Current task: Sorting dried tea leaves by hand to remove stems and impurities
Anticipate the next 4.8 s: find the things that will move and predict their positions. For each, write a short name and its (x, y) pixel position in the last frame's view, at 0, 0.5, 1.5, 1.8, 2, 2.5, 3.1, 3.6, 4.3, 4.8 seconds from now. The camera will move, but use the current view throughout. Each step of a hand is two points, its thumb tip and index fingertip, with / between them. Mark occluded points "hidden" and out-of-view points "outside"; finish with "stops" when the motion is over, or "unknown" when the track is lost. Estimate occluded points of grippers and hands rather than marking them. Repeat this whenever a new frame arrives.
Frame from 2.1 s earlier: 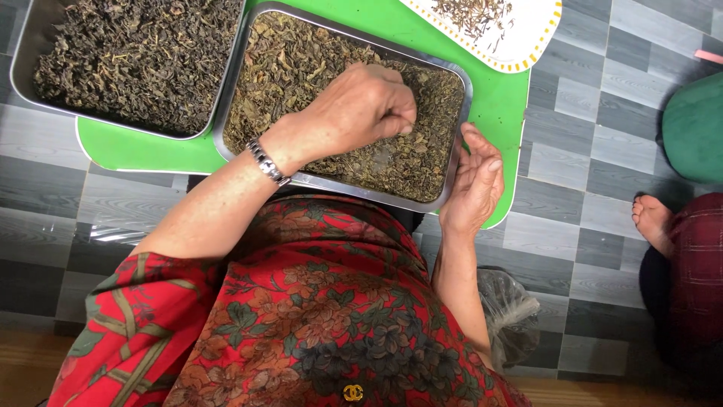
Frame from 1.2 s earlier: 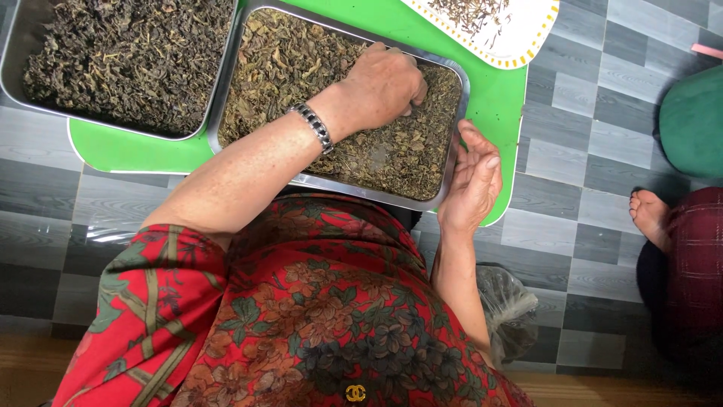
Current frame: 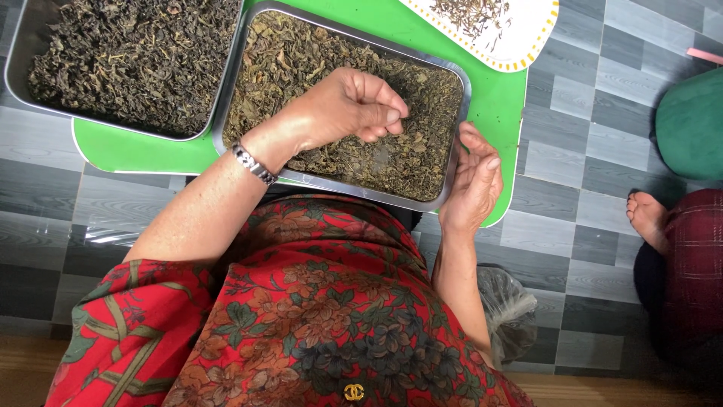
left hand: (396, 118)/(405, 115) (256, 39)/(275, 49) (370, 130)/(364, 118) (351, 141)/(345, 148) (345, 137)/(339, 143) (345, 146)/(343, 141) stops
right hand: (495, 160)/(465, 141) (495, 160)/(465, 140) (403, 148)/(402, 130) (400, 154)/(402, 148) (393, 140)/(393, 135) (378, 134)/(386, 134) (375, 119)/(370, 118) (380, 118)/(384, 126) (380, 132)/(379, 130) (401, 121)/(401, 121)

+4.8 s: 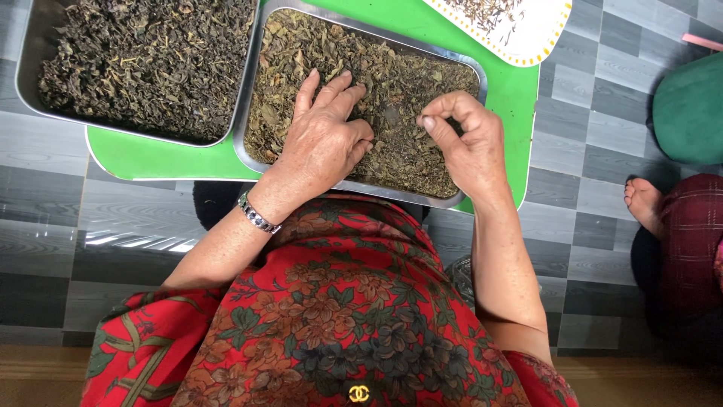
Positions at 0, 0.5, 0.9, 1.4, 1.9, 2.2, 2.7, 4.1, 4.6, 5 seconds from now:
left hand: (367, 144)/(364, 139) (368, 143)/(366, 137) (405, 143)/(409, 120) (407, 124)/(396, 117) (231, 36)/(226, 55) (152, 38)/(118, 14) (383, 134)/(382, 112) (380, 133)/(379, 118) (413, 125)/(416, 103) (394, 100)/(387, 100)
right hand: (424, 117)/(426, 117) (428, 123)/(429, 119) (412, 129)/(410, 127) (409, 121)/(405, 126) (430, 120)/(429, 104) (408, 143)/(409, 142) (413, 131)/(398, 132) (431, 89)/(430, 90) (430, 103)/(413, 110) (421, 101)/(421, 111)

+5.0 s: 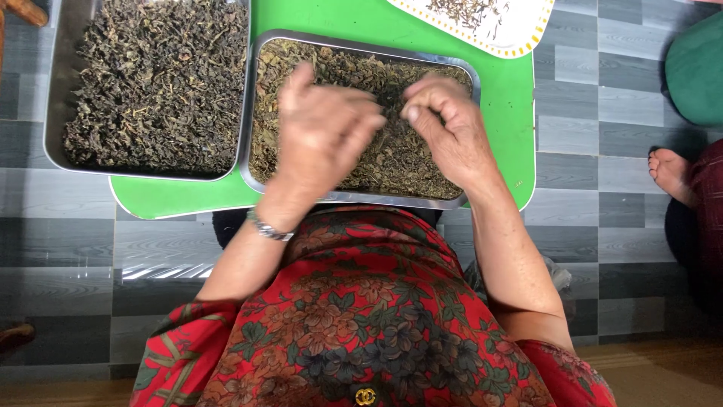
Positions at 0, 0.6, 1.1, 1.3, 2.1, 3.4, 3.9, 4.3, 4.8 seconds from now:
left hand: (378, 113)/(372, 114) (144, 93)/(119, 77) (236, 88)/(227, 85) (237, 87)/(229, 86) (205, 254)/(210, 256) (247, 231)/(249, 231) (216, 223)/(215, 220) (124, 214)/(113, 205) (348, 121)/(363, 107)
right hand: (408, 109)/(409, 118) (392, 140)/(402, 135) (419, 123)/(418, 119) (414, 134)/(411, 126) (409, 126)/(411, 119) (408, 127)/(410, 122) (414, 128)/(417, 123) (410, 124)/(416, 122) (425, 115)/(423, 112)

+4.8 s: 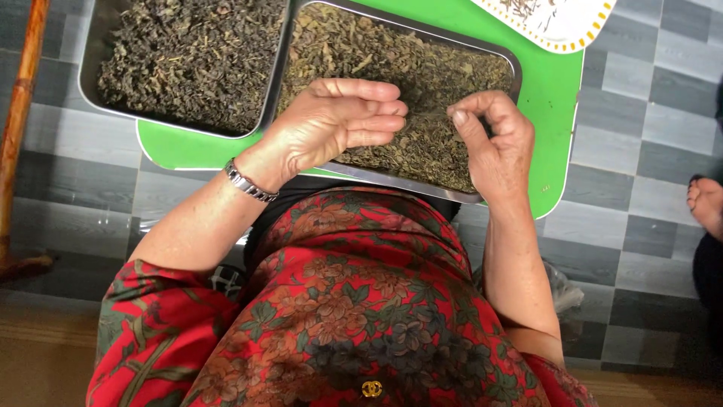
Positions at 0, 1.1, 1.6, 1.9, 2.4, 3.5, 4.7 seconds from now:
left hand: (378, 106)/(396, 94) (423, 112)/(424, 111) (410, 121)/(418, 102) (401, 115)/(409, 107) (403, 120)/(409, 109) (403, 97)/(408, 84) (429, 109)/(432, 93)
right hand: (458, 110)/(457, 107) (456, 99)/(454, 92) (445, 94)/(438, 90) (439, 114)/(436, 109) (445, 110)/(444, 110) (450, 116)/(446, 110) (463, 97)/(465, 99)

